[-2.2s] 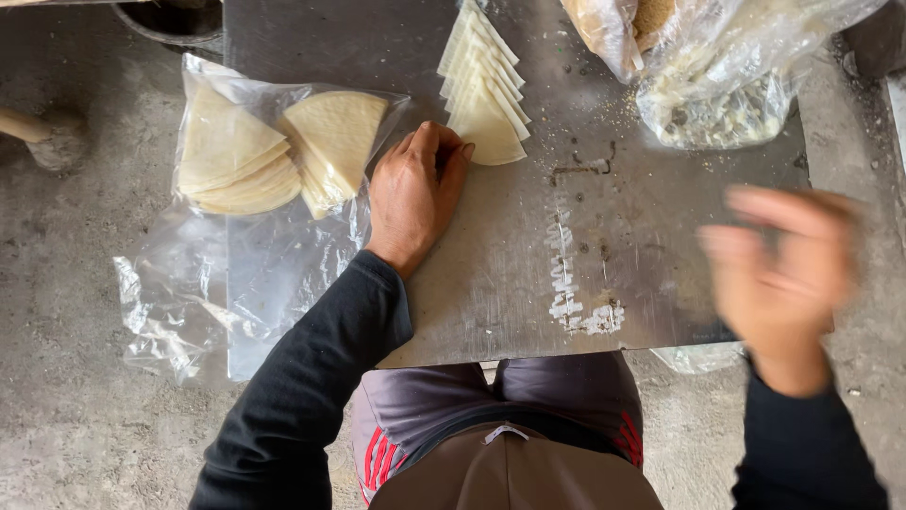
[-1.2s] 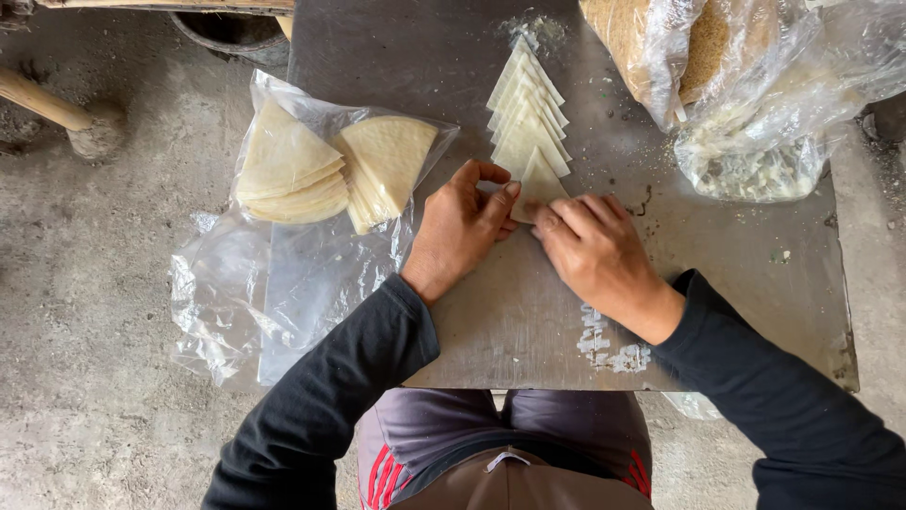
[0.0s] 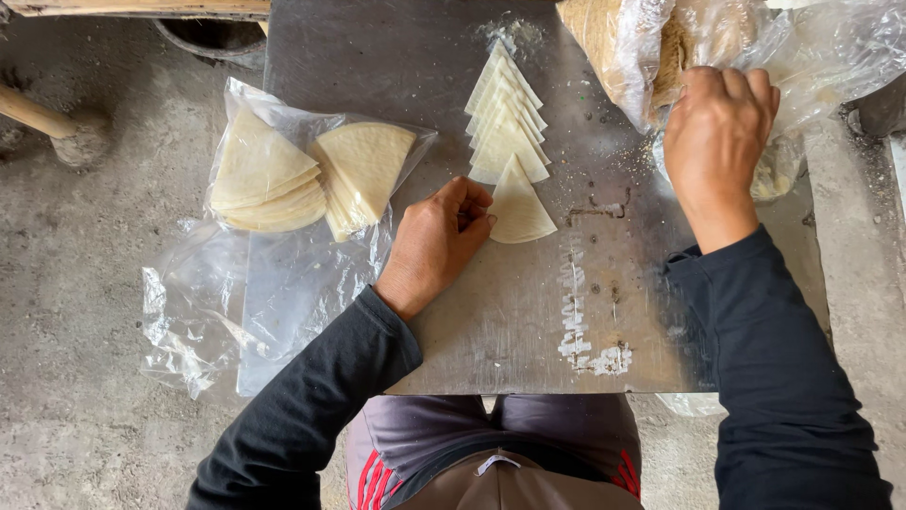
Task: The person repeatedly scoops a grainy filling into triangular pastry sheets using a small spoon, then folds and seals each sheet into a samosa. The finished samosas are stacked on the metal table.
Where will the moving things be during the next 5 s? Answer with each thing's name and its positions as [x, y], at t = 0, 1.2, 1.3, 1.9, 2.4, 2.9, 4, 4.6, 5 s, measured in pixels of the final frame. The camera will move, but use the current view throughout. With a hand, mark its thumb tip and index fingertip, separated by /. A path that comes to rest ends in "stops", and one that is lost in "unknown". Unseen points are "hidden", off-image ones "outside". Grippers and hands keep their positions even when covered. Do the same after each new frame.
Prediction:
small white plastic spoon: hidden [716, 84] [709, 99] [536, 209] [537, 206] [549, 197] [664, 114] stops
left hand: [488, 220]/[481, 201] [490, 222]/[482, 204] [491, 222]/[482, 204] [486, 228]/[481, 207] [489, 226]/[485, 207] [489, 225]/[485, 206] [486, 223]/[483, 198] [499, 221]/[497, 208] [514, 232]/[506, 218]
right hand: [703, 97]/[697, 83] [750, 103]/[745, 96] [743, 122]/[739, 114] [570, 206]/[567, 200] [573, 208]/[569, 205] [587, 195]/[584, 190] [560, 231]/[550, 222] [557, 230]/[548, 219] [536, 240]/[536, 225]

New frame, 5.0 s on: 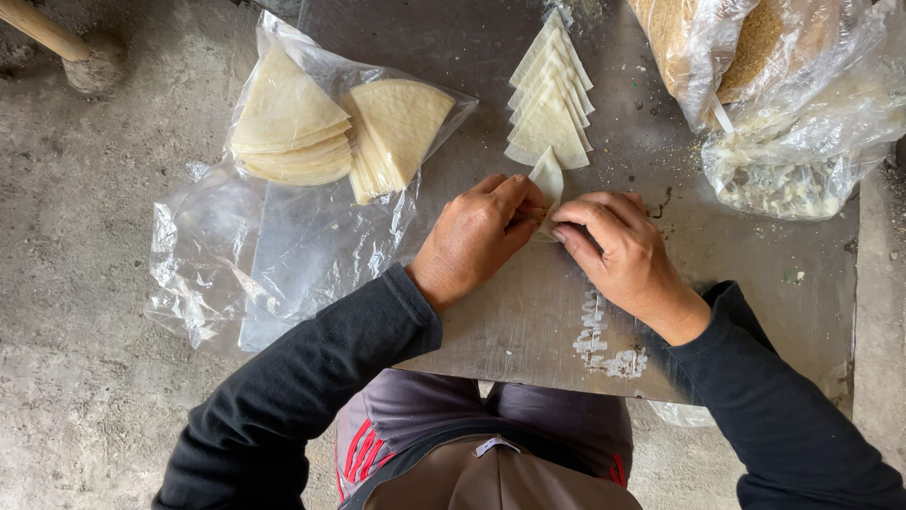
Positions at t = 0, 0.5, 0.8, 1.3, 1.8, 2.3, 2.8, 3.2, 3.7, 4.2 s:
left hand: [538, 218]/[531, 203] [532, 251]/[535, 227] [515, 232]/[538, 213] [537, 237]/[536, 220] [536, 217]/[528, 202] [527, 221]/[533, 209] [536, 205]/[526, 194] [533, 198]/[525, 186] [531, 198]/[528, 184] [538, 202]/[528, 184]
right hand: [558, 230]/[562, 215] [550, 254]/[551, 226] [552, 240]/[550, 221] [560, 236]/[559, 225] [562, 221]/[570, 210] [555, 227]/[558, 217] [550, 218]/[551, 207] [550, 212]/[553, 202] [554, 204]/[556, 197] [558, 205]/[559, 193]

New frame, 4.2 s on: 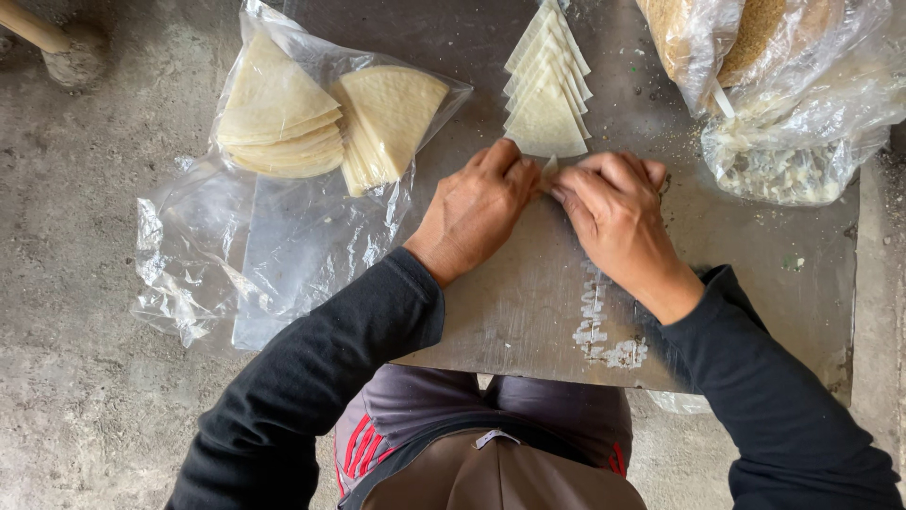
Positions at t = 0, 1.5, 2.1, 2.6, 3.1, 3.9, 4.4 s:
triangular pastry sheet: [546, 180] [821, 415] [734, 389] hidden hidden hidden hidden
triangular pastry sheet: [545, 122] [545, 122] [545, 122] [545, 122] [541, 108] [588, 42] [554, 166]
left hand: [535, 191]/[524, 174] [498, 147]/[486, 118] [485, 142]/[476, 120] [495, 141]/[486, 129] [489, 151]/[500, 127] [494, 153]/[503, 122] [527, 163]/[517, 152]
right hand: [555, 194]/[555, 182] [807, 418]/[824, 409] [735, 365]/[747, 362] [642, 257]/[653, 227] [535, 153]/[537, 139] [620, 2]/[621, 15] [556, 209]/[555, 195]

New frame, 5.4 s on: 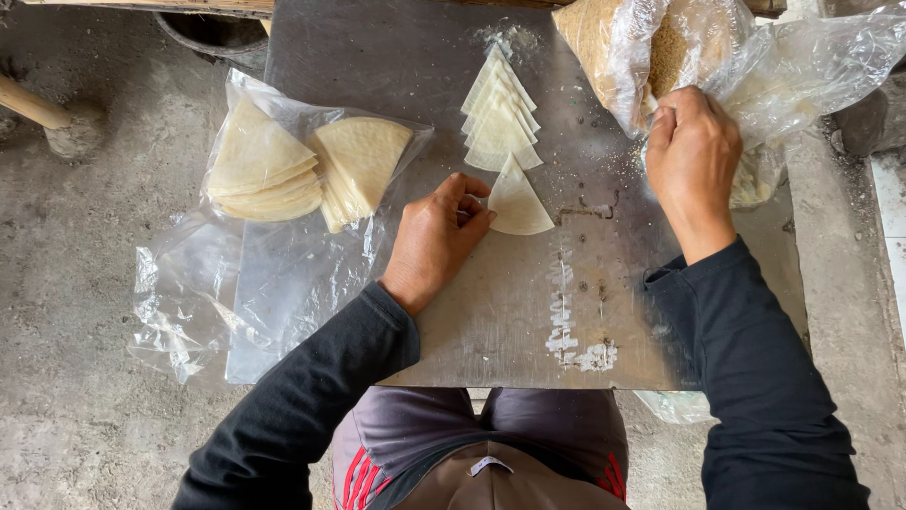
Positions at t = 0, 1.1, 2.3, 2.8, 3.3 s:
small white plastic spoon: hidden [543, 209] [702, 84] [655, 120] [655, 120]
left hand: [489, 215]/[481, 194] [486, 224]/[480, 202] [489, 218]/[486, 200] [499, 215]/[497, 202] [510, 224]/[508, 205]
right hand: [669, 113]/[668, 114] [570, 209]/[568, 206] [734, 86]/[725, 88] [561, 248]/[558, 226] [553, 228]/[539, 217]

